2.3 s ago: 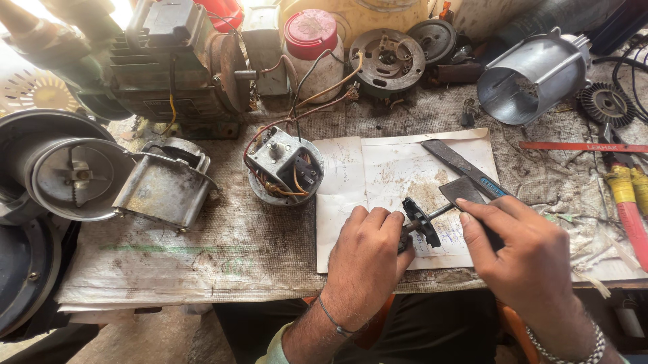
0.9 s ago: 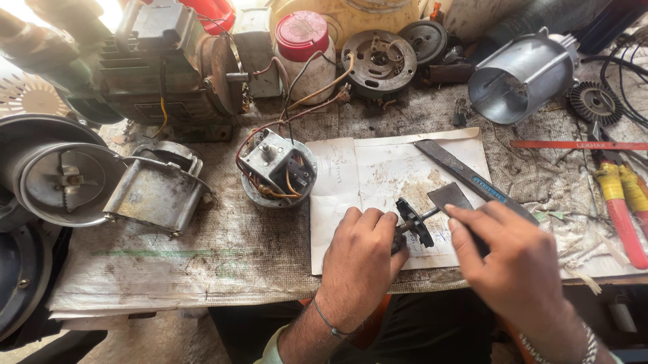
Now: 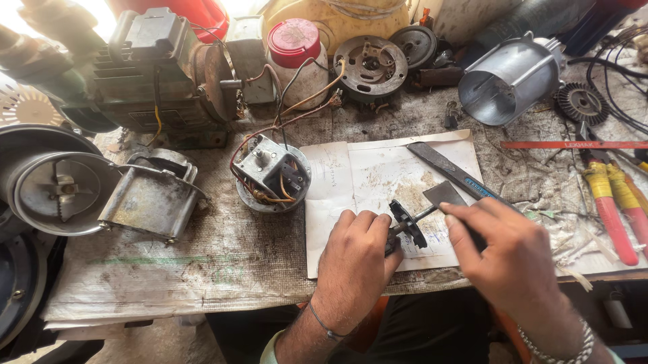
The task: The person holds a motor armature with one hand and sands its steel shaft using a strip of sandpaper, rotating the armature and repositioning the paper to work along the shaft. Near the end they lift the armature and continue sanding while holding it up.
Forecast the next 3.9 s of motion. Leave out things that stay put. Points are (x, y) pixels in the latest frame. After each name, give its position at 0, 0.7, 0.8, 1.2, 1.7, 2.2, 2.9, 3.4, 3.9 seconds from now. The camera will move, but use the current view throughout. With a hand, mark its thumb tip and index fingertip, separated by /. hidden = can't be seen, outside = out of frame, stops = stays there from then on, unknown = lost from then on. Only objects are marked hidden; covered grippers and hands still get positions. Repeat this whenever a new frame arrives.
left hand: (396, 257)/(384, 233) (395, 257)/(383, 233) (396, 258)/(384, 233) (397, 257)/(383, 230) (397, 254)/(385, 228) (397, 251)/(385, 225) (399, 252)/(385, 225) (399, 252)/(386, 217) (398, 253)/(386, 216)

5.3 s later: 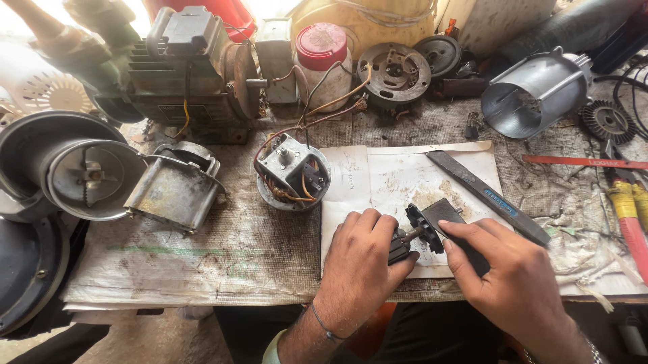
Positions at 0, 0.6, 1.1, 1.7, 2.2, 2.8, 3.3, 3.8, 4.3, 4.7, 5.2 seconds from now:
dark flat sanding strip: (454, 231) (467, 220) (467, 219) (453, 230) (453, 230) (466, 223) (460, 224) (451, 234) stops
right hand: (447, 243)/(449, 223) (461, 236)/(461, 215) (456, 237)/(456, 216) (447, 249)/(445, 226) (448, 248)/(444, 223) (458, 238)/(456, 216) (454, 242)/(450, 218) (442, 250)/(444, 227) (449, 251)/(443, 226) (445, 248)/(442, 223) (449, 252)/(442, 229)

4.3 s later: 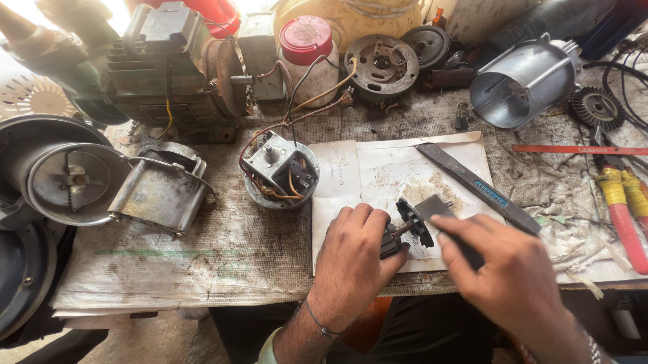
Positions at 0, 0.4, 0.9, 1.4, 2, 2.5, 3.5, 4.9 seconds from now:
dark flat sanding strip: (447, 224) (445, 225) (446, 225) (452, 221) (444, 227) (451, 219) (458, 215) (481, 209)
right hand: (442, 243)/(436, 219) (439, 240)/(435, 215) (442, 244)/(435, 221) (445, 238)/(438, 215) (438, 245)/(431, 221) (443, 234)/(438, 213) (450, 232)/(448, 212) (468, 218)/(463, 197)

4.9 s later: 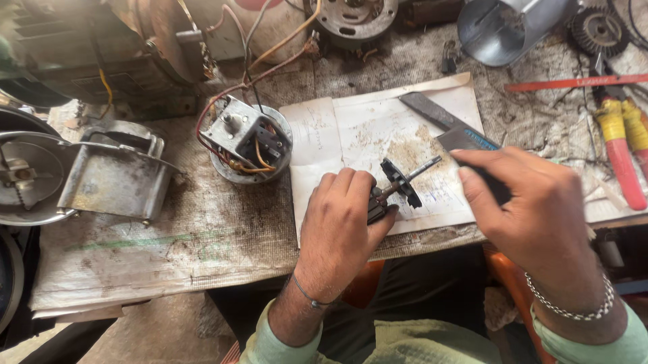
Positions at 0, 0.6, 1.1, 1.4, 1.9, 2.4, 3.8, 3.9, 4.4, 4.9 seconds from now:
dark flat sanding strip: (472, 160) (438, 178) (449, 165) (433, 182) (454, 165) (452, 165) (442, 167) (438, 169) (431, 174) (430, 175)
left hand: (392, 215)/(369, 190) (394, 214)/(370, 191) (398, 215)/(377, 190) (399, 217)/(380, 190) (399, 218)/(382, 192) (389, 219)/(375, 188) (390, 211)/(379, 192) (387, 211)/(379, 192) (397, 206)/(376, 182) (395, 208)/(380, 178)
right hand: (458, 171)/(453, 149) (436, 190)/(426, 171) (442, 179)/(437, 161) (434, 197)/(422, 175) (447, 181)/(438, 163) (449, 180)/(441, 163) (439, 174)/(429, 160) (436, 180)/(427, 158) (429, 190)/(420, 165) (431, 191)/(422, 166)

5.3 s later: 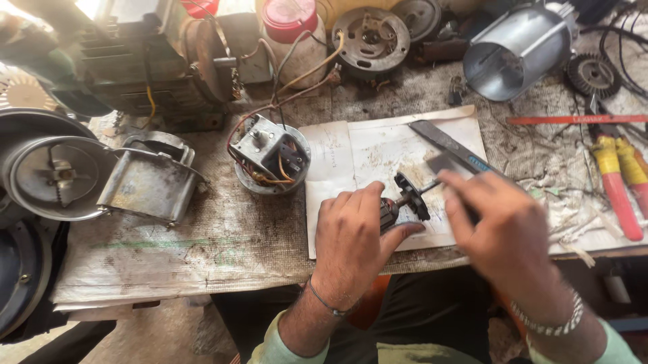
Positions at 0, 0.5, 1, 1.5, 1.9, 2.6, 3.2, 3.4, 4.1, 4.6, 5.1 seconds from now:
dark flat sanding strip: (456, 183) (455, 186) (444, 199) (442, 201) (440, 202) (447, 197) (462, 185) (462, 185) (455, 193) (451, 187) (449, 183)
left hand: (418, 230)/(379, 189) (403, 229)/(386, 193) (399, 235)/(393, 203) (403, 233)/(391, 206) (409, 236)/(390, 212) (397, 227)/(395, 210) (397, 228)/(395, 209) (399, 229)/(393, 210) (394, 227)/(394, 210) stops
right hand: (449, 194)/(444, 174) (451, 193)/(447, 175) (442, 212)/(432, 191) (447, 205)/(437, 189) (439, 212)/(432, 191) (446, 205)/(434, 187) (456, 192)/(451, 174) (457, 195)/(448, 177) (454, 207)/(440, 187) (445, 200)/(436, 178) (445, 203)/(438, 179)

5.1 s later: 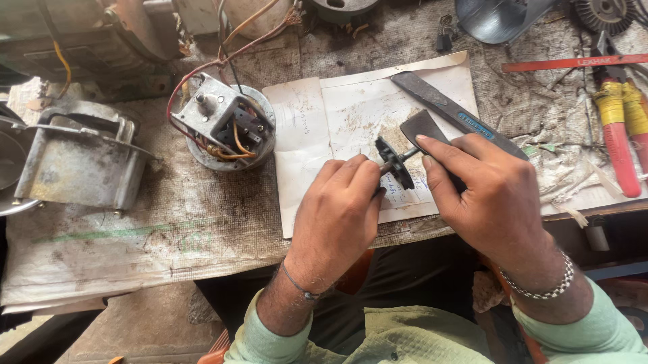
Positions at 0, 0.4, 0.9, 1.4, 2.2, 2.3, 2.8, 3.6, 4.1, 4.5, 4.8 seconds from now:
dark flat sanding strip: (435, 145) (439, 151) (430, 148) (443, 164) (442, 159) (434, 143) (460, 174) (449, 148) (454, 153) (436, 170) (460, 148)
left hand: (377, 196)/(373, 179) (376, 196)/(372, 175) (379, 195)/(365, 161) (382, 199)/(368, 167) (380, 203)/(365, 180) (379, 199)/(366, 178) (384, 197)/(368, 182) stops
right hand: (431, 166)/(423, 141) (431, 171)/(425, 146) (426, 174)/(419, 143) (430, 182)/(426, 154) (435, 181)/(429, 152) (431, 171)/(428, 143) (452, 190)/(449, 168) (440, 163)/(433, 143) (449, 163)/(444, 144) (428, 188)/(416, 169) (451, 160)/(447, 142)

